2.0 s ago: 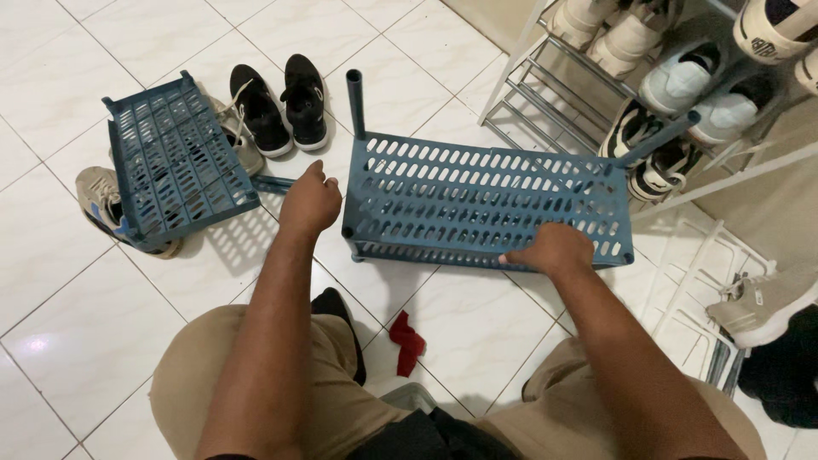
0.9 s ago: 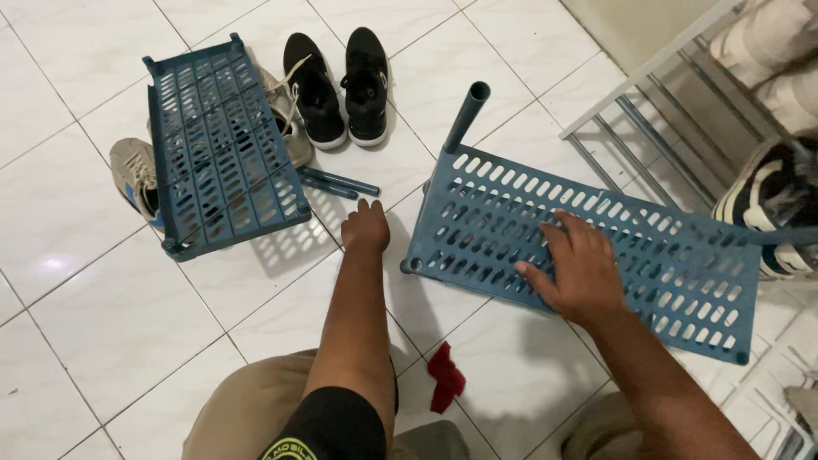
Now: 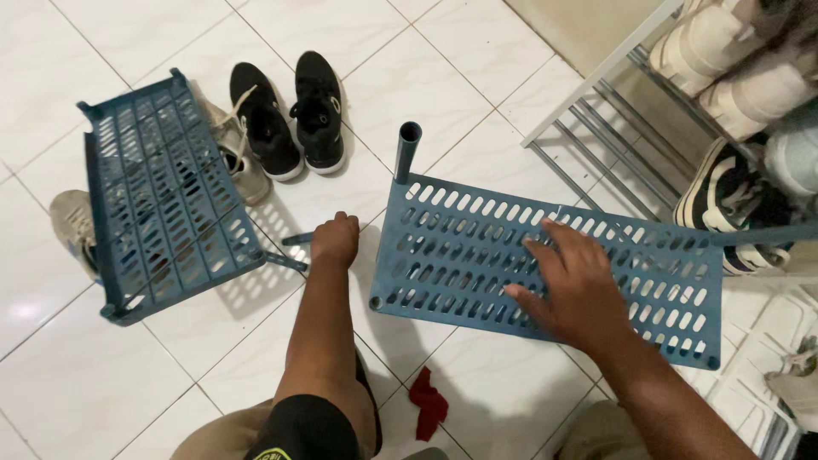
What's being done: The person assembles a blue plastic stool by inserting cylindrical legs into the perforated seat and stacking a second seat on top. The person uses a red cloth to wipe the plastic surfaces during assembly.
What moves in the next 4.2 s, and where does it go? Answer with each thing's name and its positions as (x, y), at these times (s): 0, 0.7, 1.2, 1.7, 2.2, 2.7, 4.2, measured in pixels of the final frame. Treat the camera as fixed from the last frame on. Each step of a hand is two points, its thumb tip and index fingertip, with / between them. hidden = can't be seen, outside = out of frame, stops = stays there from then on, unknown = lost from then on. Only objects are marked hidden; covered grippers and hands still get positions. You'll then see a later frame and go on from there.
blue plastic tube leg: (309, 238) (335, 357) (335, 368) (358, 348) (365, 306) (361, 304) (362, 270)
blue plastic tube leg: (286, 262) (286, 262) (286, 262) (286, 262) (286, 262) (286, 262) (237, 308)
left hand: (352, 232)/(350, 229) (349, 257)/(327, 225) (373, 279)/(356, 254) (381, 291)/(367, 271) (391, 282)/(378, 271) (390, 281)/(381, 261) (318, 288)/(311, 279)
right hand: (510, 291)/(531, 245) (528, 307)/(546, 263) (547, 315)/(569, 274) (537, 307)/(557, 267) (434, 280)/(444, 229) (262, 210)/(293, 122) (410, 279)/(412, 238)

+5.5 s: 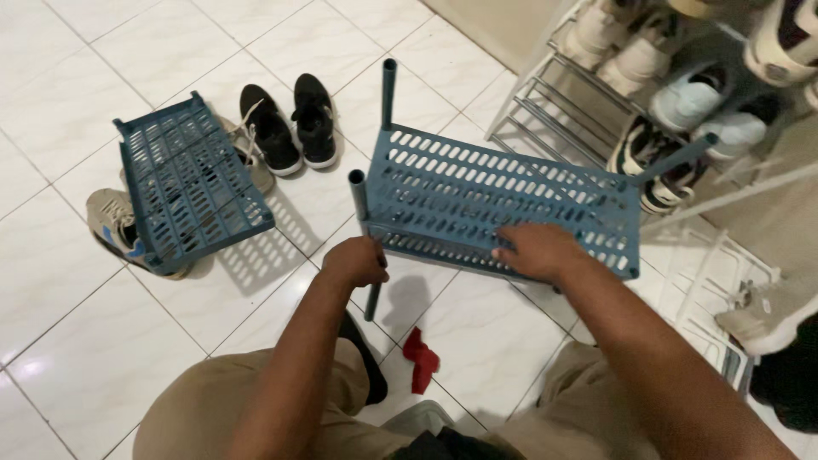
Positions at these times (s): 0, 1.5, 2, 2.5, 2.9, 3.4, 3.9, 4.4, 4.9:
blue plastic tube leg: (374, 289) (717, 283) (717, 280) (690, 283) (694, 275) (688, 277) (677, 278) (661, 278) (704, 274)
left hand: (381, 277)/(378, 267) (562, 297)/(563, 271) (571, 299)/(571, 270) (706, 295)/(696, 273) (707, 289)/(697, 271) (706, 290)/(691, 274) (701, 288)/(689, 275) (663, 296)/(666, 269) (577, 282)/(561, 264)
right hand: (498, 253)/(501, 228) (739, 271)/(745, 280) (737, 270)/(751, 276) (712, 253)/(721, 279) (774, 215)/(771, 214) (778, 195)/(794, 176) (752, 191)/(787, 168) (719, 193)/(757, 175) (632, 209)/(663, 178)

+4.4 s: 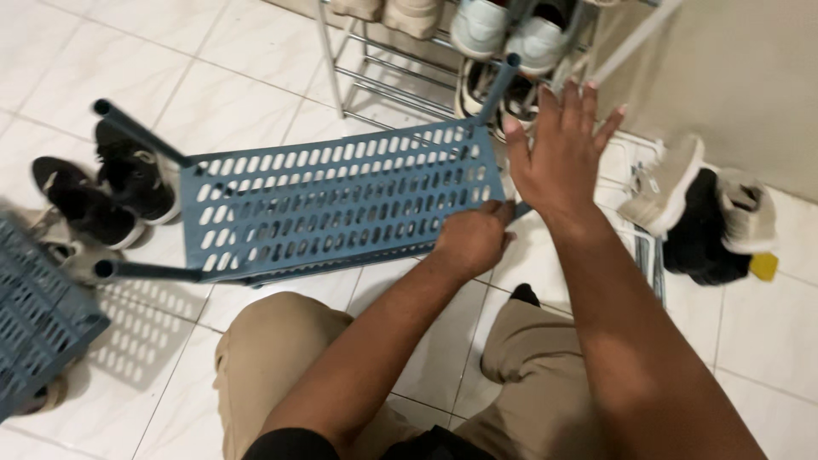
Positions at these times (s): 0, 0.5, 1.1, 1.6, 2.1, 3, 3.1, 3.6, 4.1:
blue plastic tube leg: (519, 211) (555, 192) stops
blue perforated plastic panel: (36, 313) (36, 313) (36, 313) outside outside outside outside (119, 268) (420, 165)
left hand: (512, 236)/(509, 207) (429, 252)/(414, 236) (127, 265)/(163, 265) (111, 300)/(99, 296) (114, 290)/(108, 280) outside (81, 360)/outside (499, 441)/(475, 392) outside/(530, 411)
right hand: (509, 122)/(544, 88) (427, 173)/(449, 126) (365, 219)/(368, 182) (375, 221)/(375, 190) (350, 244)/(347, 217) (337, 262)/(330, 227) (335, 265)/(328, 230) (421, 249)/(374, 234) (482, 213)/(422, 226)

